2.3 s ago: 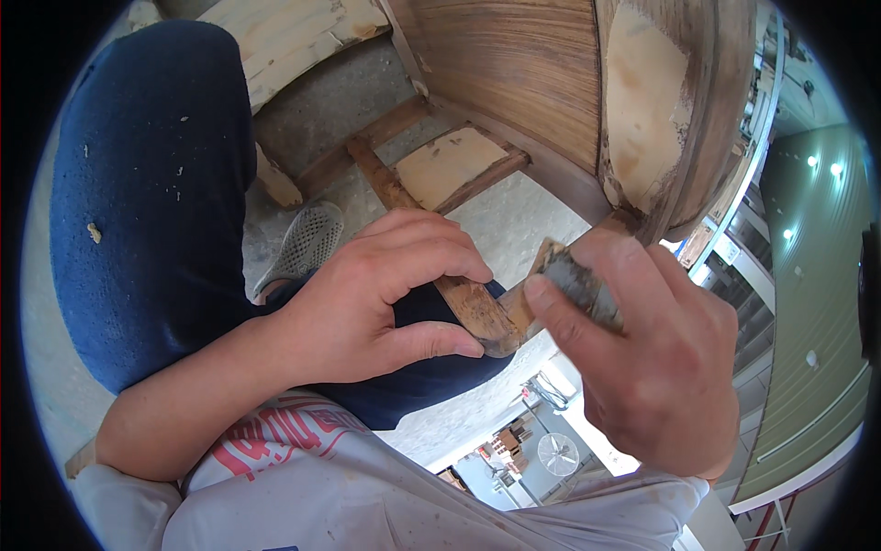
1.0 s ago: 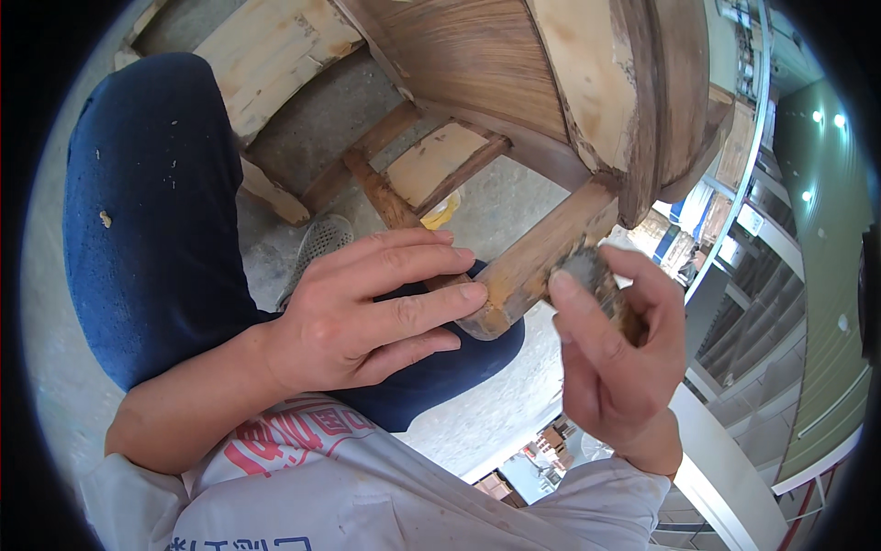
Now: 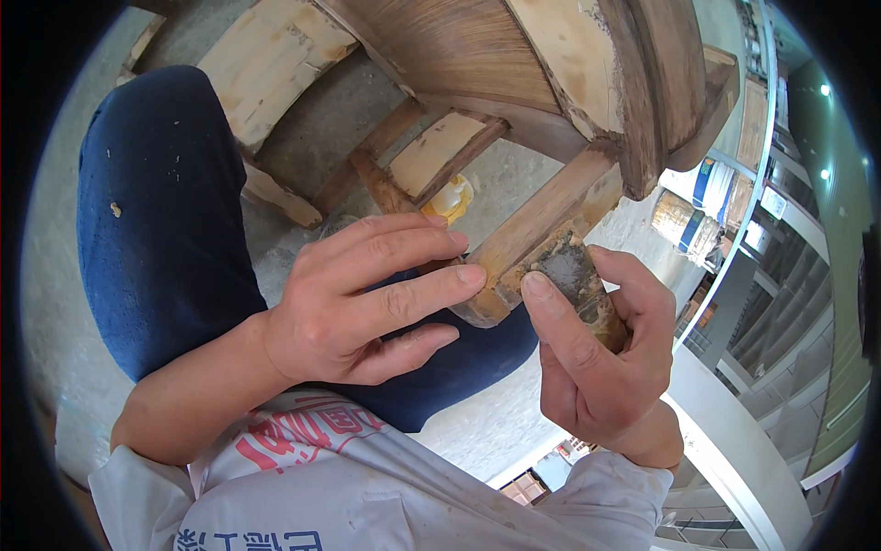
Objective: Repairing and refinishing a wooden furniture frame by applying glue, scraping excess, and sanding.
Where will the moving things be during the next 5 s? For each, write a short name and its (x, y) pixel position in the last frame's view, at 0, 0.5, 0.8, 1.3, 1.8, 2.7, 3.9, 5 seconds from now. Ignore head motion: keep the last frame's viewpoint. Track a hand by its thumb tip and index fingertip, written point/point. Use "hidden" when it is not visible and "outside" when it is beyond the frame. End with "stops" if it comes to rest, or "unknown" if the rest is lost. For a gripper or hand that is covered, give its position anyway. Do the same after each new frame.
small putty-covered scraper: (571, 282) (564, 259) (555, 245) (558, 242) (564, 248) (510, 266) (626, 256) (530, 328)
left hand: (443, 324)/(479, 274) (451, 322)/(476, 267) (451, 314)/(470, 267) (451, 317)/(475, 262) (456, 319)/(477, 271) (458, 315)/(462, 282) (450, 321)/(445, 282) (425, 293)/(427, 270)
right hand: (530, 309)/(531, 288) (558, 298)/(551, 264) (552, 288)/(554, 251) (575, 302)/(558, 257) (592, 301)/(569, 250) (579, 319)/(529, 254) (619, 307)/(651, 254) (543, 327)/(560, 325)

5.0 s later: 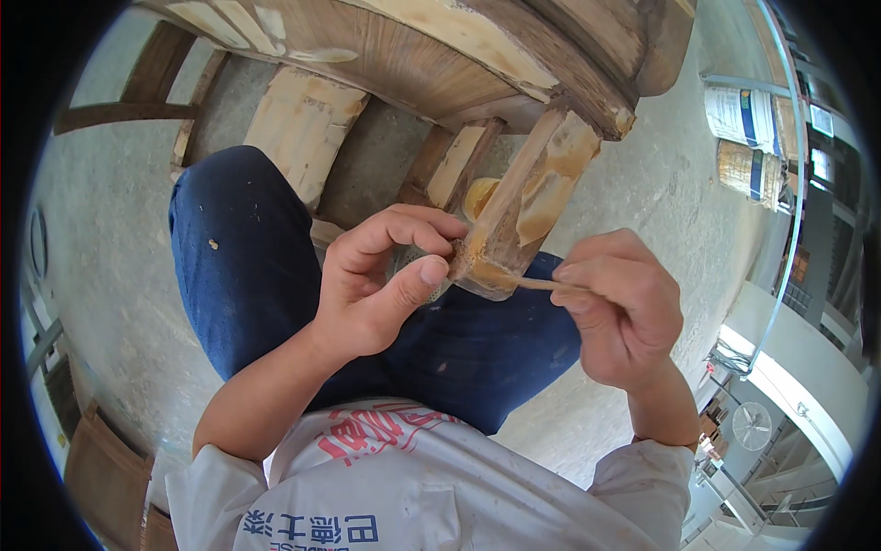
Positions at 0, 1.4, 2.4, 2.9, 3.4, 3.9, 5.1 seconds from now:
wooden armchair frame: (420, 90) (420, 90) (359, 39) (308, 41) (333, 38) (324, 50) (320, 69)
small putty-covered scraper: (544, 285) (580, 249) (513, 214) (546, 248) (560, 242) (638, 263) (536, 266)
left hand: (448, 275)/(445, 255) (464, 312)/(466, 234) (435, 259)/(419, 197) (418, 231)/(413, 193) (431, 221)/(417, 184) (392, 239)/(375, 207) (289, 307)/(289, 280)
right hand: (560, 283)/(571, 275) (589, 277)/(592, 258) (500, 209)/(501, 212) (535, 243)/(533, 245) (555, 236)/(544, 237) (608, 241)/(602, 249) (485, 283)/(511, 262)

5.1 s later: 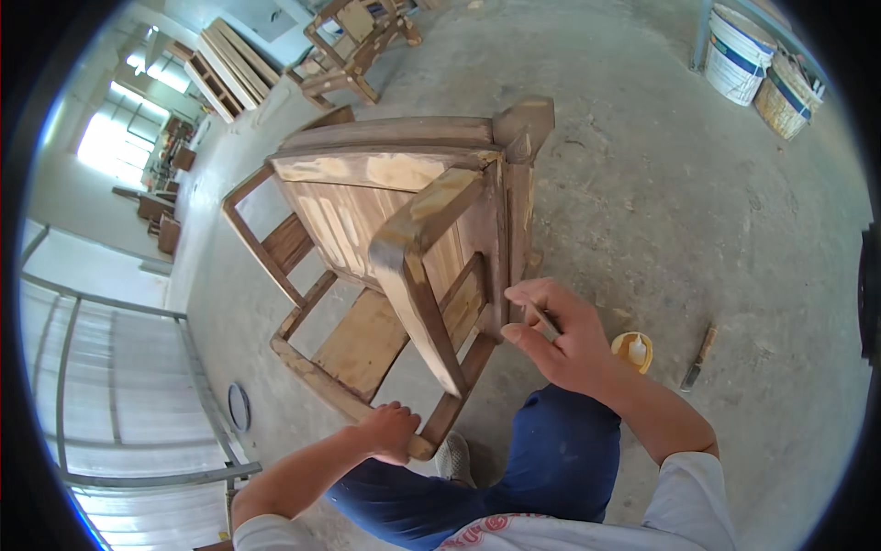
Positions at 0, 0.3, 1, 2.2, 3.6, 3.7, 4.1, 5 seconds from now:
wooden armchair frame: (399, 262) (403, 261) (444, 128) (388, 78) stops
small putty-covered scraper: (542, 317) (483, 363) (520, 225) (685, 413) (696, 374) (686, 351) (637, 270) (335, 414)
yellow cup of filler: (632, 353) (632, 353) (632, 353) (632, 353) (632, 353) (632, 353) (593, 258) (212, 453)
narrow wooden-handled putty knife: (699, 355) (699, 355) (699, 355) (699, 355) (675, 401) (669, 384) (636, 308) (326, 418)
left hand: (401, 449)/(405, 428) (380, 436)/(387, 407) (401, 137)/(363, 79) (281, 279)/(296, 284) (251, 321)/(264, 318) (253, 329)/(264, 322) (266, 408)/(269, 397) outside/(293, 550)
right hand: (499, 349)/(508, 318) (464, 372)/(468, 345) (494, 215)/(511, 221) (676, 404)/(677, 414) (690, 375)/(696, 378) (679, 356)/(685, 359) (628, 276)/(637, 267) (338, 428)/(345, 421)

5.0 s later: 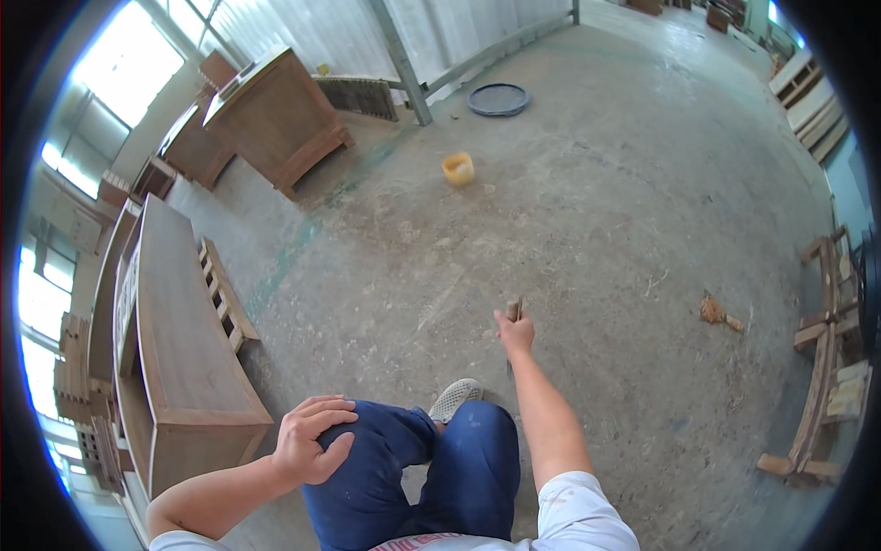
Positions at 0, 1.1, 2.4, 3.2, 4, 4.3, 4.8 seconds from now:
small putty-covered scraper: (515, 309) hidden hidden (216, 54) (260, 75) (284, 68) (296, 70)
narrow wooden-handled putty knife: (512, 328) hidden hidden hidden (220, 57) (250, 60) (243, 56)
wide putty knife with lump of filler: (717, 313) (717, 313) (562, 282) (103, 137) (143, 135) (171, 105) (224, 92)
left hand: (351, 439)/(357, 419) (565, 318)/(566, 317) (533, 489)/(529, 483) (127, 180)/(136, 179) (166, 151)/(166, 155) (184, 121)/(181, 126) (234, 103)/(232, 109)
right hand: (499, 314)/(507, 319) (762, 378)/(767, 373) (599, 369)/(610, 361) (198, 62)/(203, 82) (251, 82)/(265, 77) (278, 75)/(289, 69) (291, 75)/(300, 67)

